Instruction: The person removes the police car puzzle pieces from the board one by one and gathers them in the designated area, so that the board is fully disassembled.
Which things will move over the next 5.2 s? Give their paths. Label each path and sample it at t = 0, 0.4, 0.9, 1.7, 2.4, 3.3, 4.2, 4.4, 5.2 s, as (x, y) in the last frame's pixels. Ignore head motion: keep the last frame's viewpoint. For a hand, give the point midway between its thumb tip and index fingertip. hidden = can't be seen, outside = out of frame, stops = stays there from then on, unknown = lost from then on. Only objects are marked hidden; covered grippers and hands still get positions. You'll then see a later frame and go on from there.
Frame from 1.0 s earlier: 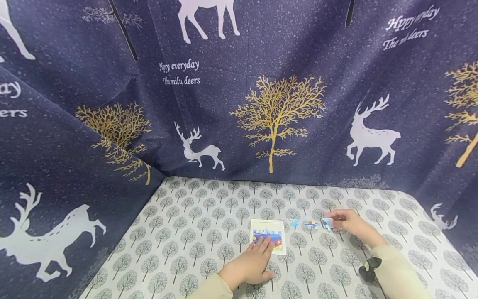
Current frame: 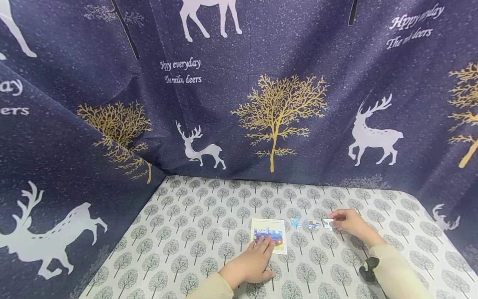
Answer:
right hand: (330, 224) (330, 224) (330, 222) (293, 214) (263, 226) (259, 235) (258, 233) (258, 231) (260, 226)

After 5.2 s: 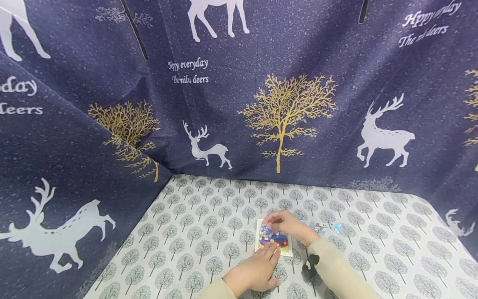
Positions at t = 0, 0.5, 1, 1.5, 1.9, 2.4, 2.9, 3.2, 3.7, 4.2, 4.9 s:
blue car-end puzzle piece with yellow spot: (267, 230) (277, 223) (287, 223) (295, 227) (303, 232) (305, 239) stops
right hand: (265, 227) (277, 220) (287, 219) (296, 224) (304, 229) (306, 236) (307, 238) (307, 240) (306, 241) (304, 236) (283, 228)

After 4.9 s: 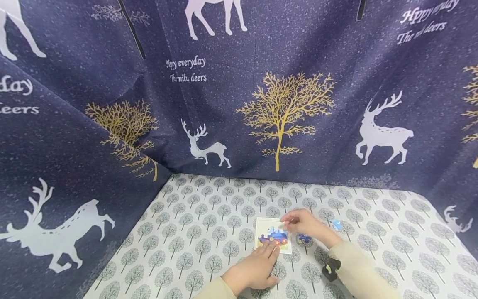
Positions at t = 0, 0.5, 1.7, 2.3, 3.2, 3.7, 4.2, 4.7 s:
blue and white center puzzle piece: (273, 233) (273, 233) (273, 232) (273, 231) (279, 228) (290, 224) (302, 224) (313, 228)
right hand: (282, 226) (273, 230) (275, 232) (272, 229) (279, 223) (290, 220) (303, 220) (315, 225)

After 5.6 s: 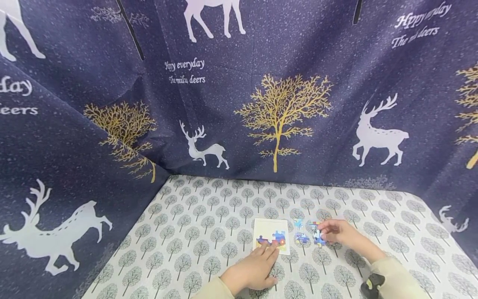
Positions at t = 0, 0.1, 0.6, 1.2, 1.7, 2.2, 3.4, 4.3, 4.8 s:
right hand: (319, 235) (319, 235) (320, 236) (319, 236) (319, 236) (317, 232) (282, 228) (278, 237) (279, 237)

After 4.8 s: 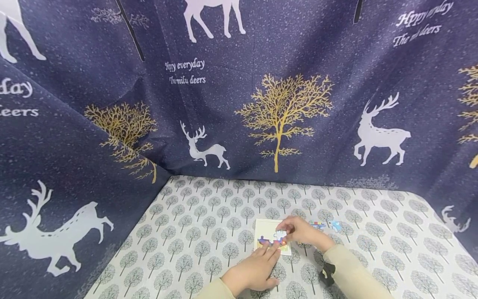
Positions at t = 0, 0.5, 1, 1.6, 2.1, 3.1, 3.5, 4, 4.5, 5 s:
blue car-window puzzle piece: (281, 236) (280, 235) (281, 236) (280, 236) (280, 235) (294, 227) (306, 226) (327, 230) (337, 236) (338, 240)
right hand: (280, 237) (281, 234) (281, 232) (281, 232) (281, 232) (295, 223) (309, 223) (329, 226) (338, 233) (339, 237)

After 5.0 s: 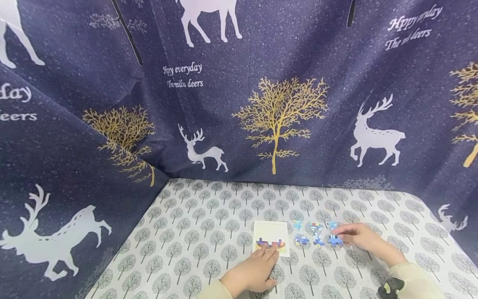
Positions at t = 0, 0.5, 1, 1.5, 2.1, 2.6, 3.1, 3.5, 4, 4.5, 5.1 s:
right hand: (336, 237) (336, 238) (335, 239) (336, 237) (321, 226) (298, 221) (278, 224) (267, 231) (260, 238) stops

